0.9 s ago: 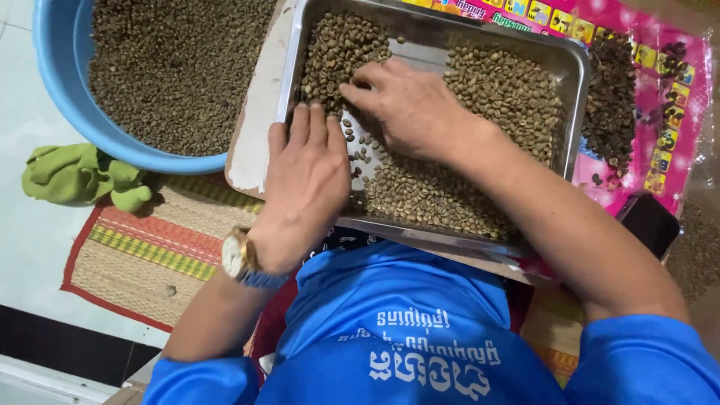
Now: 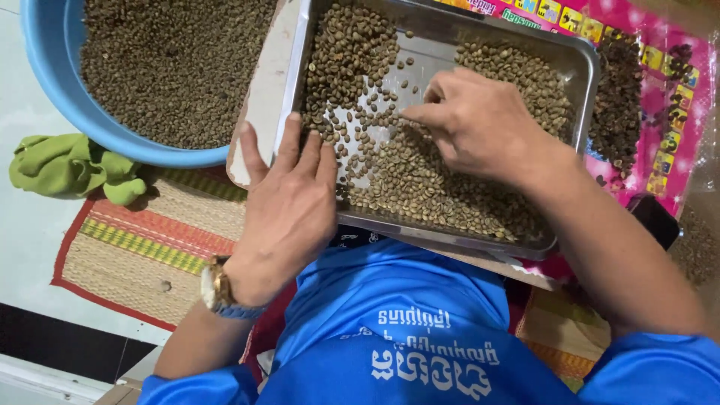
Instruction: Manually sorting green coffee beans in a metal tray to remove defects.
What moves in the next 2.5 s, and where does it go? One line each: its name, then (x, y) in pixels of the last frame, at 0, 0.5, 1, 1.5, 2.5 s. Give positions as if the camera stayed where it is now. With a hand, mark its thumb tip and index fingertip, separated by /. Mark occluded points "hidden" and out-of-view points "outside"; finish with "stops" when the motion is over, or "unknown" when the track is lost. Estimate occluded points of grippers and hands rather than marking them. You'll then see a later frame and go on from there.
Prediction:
green coffee beans: (374, 126) (363, 127) (347, 136) (343, 141) (342, 144)
left hand: (322, 179)/(322, 144) (348, 226)/(343, 201) (283, 220)/(287, 210) (287, 196)/(293, 180) (296, 156)/(296, 157)
right hand: (439, 111)/(406, 110) (415, 113)/(390, 103) (390, 135)/(366, 135) (363, 130)/(359, 131) (366, 128)/(374, 125)

